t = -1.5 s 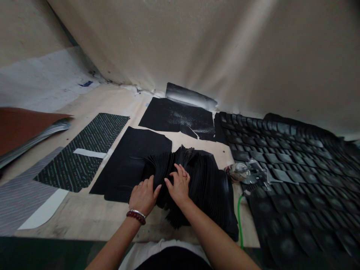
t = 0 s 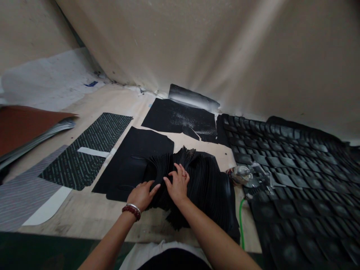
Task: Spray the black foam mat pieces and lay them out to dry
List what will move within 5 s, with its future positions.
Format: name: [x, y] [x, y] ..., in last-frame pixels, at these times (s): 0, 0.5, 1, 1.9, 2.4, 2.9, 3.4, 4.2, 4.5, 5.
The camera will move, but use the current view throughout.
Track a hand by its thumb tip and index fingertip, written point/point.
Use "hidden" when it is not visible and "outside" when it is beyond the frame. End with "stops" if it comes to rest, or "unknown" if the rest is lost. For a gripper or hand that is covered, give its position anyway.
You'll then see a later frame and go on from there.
stack of black foam pieces: [163, 178] [162, 179] [162, 178] [162, 178] [161, 179] [161, 178] [160, 178] [160, 178] [160, 178] [152, 182]
left hand: [159, 186]/[154, 182] [158, 185]/[154, 182] [157, 185]/[154, 182] [157, 185]/[155, 184] [156, 184]/[155, 184] [156, 184]/[155, 184] [155, 183]/[155, 185] [154, 184]/[154, 184] [154, 184]/[154, 184] [141, 178]/[141, 180]
right hand: [167, 178]/[169, 177] [167, 178]/[168, 177] [166, 178]/[168, 176] [165, 178]/[167, 176] [162, 178]/[164, 176] [166, 179]/[165, 174] [161, 178]/[162, 176] [160, 177]/[161, 176] [163, 178]/[162, 175] [158, 178]/[159, 175]

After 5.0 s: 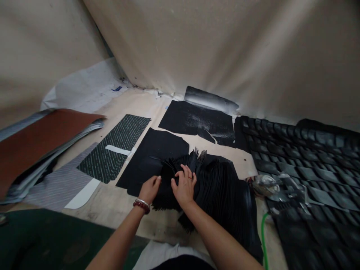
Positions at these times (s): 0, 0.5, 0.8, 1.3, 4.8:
stack of black foam pieces: [169, 183] [167, 184] [170, 185] [187, 183] [184, 176]
left hand: [159, 178]/[159, 180] [147, 174]/[144, 177] [159, 177]/[156, 181] [179, 188]/[173, 173] [175, 172]/[172, 166]
right hand: [175, 180]/[176, 177] [178, 181]/[178, 179] [178, 181]/[178, 179] [206, 163]/[209, 158] unknown

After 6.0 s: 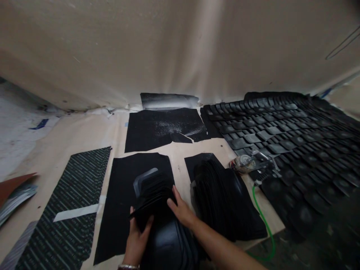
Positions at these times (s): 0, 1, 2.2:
stack of black foam pieces: [160, 218] [152, 230] [156, 229]
left hand: [149, 218]/[132, 210] [144, 251]/[132, 244] [140, 254]/[138, 243]
right hand: [170, 201]/[175, 188] [134, 212]/[138, 183] [182, 230]/[184, 200]

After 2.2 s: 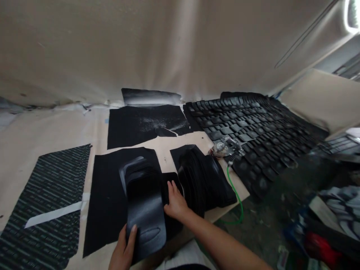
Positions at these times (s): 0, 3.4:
stack of black foam pieces: [146, 206] [176, 161]
stack of black foam pieces: [201, 180] [214, 184]
left hand: [133, 229]/[130, 224] [213, 173]/[202, 177]
right hand: [170, 206]/[170, 181] [228, 175]/[224, 175]

